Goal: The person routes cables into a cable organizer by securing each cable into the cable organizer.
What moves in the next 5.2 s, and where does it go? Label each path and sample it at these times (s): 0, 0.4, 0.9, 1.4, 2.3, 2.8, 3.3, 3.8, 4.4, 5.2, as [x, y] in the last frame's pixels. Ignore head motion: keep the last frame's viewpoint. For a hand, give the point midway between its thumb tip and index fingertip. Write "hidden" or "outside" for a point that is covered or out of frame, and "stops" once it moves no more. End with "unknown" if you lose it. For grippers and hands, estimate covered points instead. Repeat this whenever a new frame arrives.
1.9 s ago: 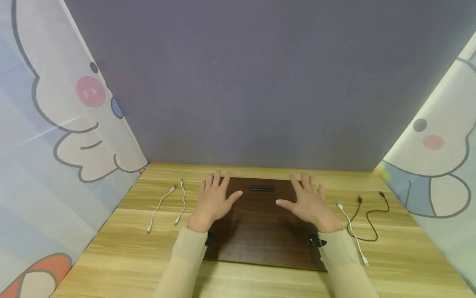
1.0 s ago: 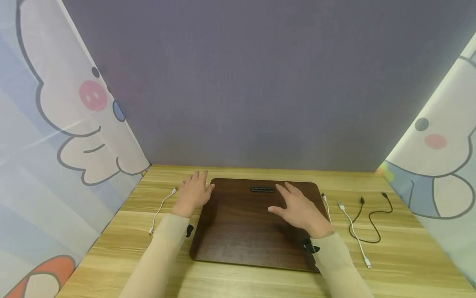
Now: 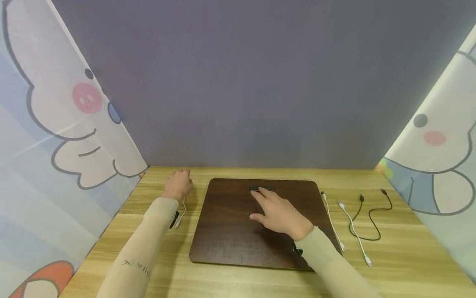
short white cable: [184, 205] [184, 205] [184, 204] [186, 207] [186, 206] [190, 202] [196, 200] [202, 197] [218, 201] [237, 194]
left hand: [185, 178] [181, 183] [183, 184] [185, 186] [188, 182] [191, 176] [195, 173] [202, 171] [211, 167] [224, 165]
right hand: [251, 207] [242, 211] [232, 223] [223, 222] [206, 217] [191, 215] [187, 216] [190, 218] [213, 220] [242, 217]

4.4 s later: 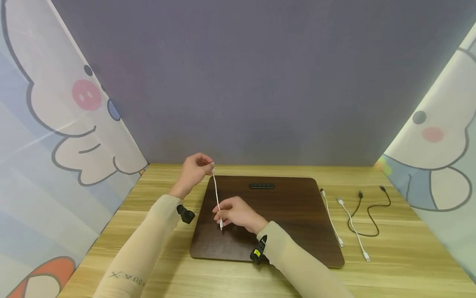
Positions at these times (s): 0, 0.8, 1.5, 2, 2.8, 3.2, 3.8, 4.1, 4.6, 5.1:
short white cable: [217, 198] [236, 192] [249, 190] [255, 190] [258, 195] stops
left hand: [210, 165] [223, 162] [240, 163] [250, 164] [257, 173] [259, 175] [258, 179] stops
right hand: [212, 217] [242, 214] [257, 216] [262, 216] [261, 221] [264, 223] stops

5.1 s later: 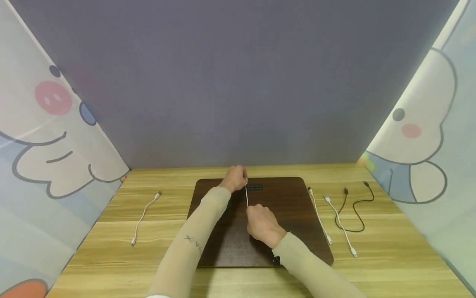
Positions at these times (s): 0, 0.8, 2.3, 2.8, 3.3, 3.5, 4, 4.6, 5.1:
short white cable: [143, 215] [143, 215] hidden hidden hidden hidden hidden [176, 214] [182, 207]
left hand: [246, 182] [232, 184] [176, 188] [157, 195] [155, 195] [159, 196] [173, 193] [191, 190] [194, 183]
right hand: [252, 229] [250, 233] [253, 232] [253, 233] [252, 232] [251, 234] [249, 232] [246, 229] [242, 224]

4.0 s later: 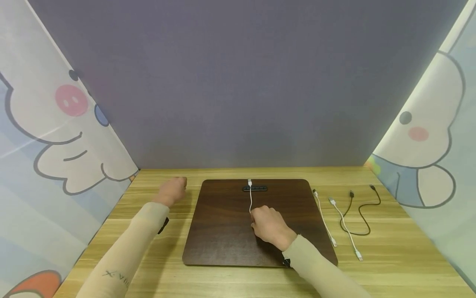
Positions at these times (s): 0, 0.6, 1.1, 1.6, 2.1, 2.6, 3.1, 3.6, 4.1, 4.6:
short white cable: hidden [183, 212] [188, 205] [190, 203] [209, 199] [224, 199] [234, 197] [239, 193] [239, 190] [244, 190]
left hand: [180, 192] [197, 189] [199, 183] [206, 180] [219, 179] [234, 180] [240, 176] [242, 171] [238, 166] [242, 164]
right hand: [253, 231] [250, 228] [246, 224] [241, 220] [237, 217] [235, 217] [233, 218] [238, 220] [242, 219] [247, 221]

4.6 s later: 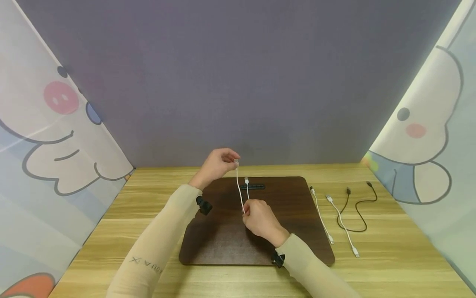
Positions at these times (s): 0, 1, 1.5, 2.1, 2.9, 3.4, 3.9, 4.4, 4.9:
short white cable: [239, 190] [244, 194] [244, 194] [245, 196] [245, 197] stops
left hand: [238, 162] [243, 171] [244, 174] [244, 179] [243, 182] [244, 182] [244, 179] [242, 179] [246, 183]
right hand: [243, 220] [247, 226] [247, 227] [247, 230] [244, 231] [244, 232] [244, 234] [245, 231] [254, 225]

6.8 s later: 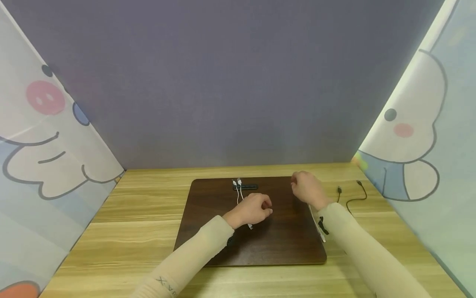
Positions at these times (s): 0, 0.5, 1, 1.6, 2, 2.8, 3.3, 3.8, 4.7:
short white cable: [312, 216] [312, 216] [312, 216] [314, 215] [314, 217] [310, 216] [304, 209] [300, 197] [287, 201]
left hand: [273, 212] [281, 215] [287, 217] [292, 219] [294, 220] [300, 221] [305, 214] [308, 210] [295, 215]
right hand: [295, 185] [306, 185] [307, 188] [308, 190] [308, 193] [301, 186] [294, 179] [292, 169] [287, 171]

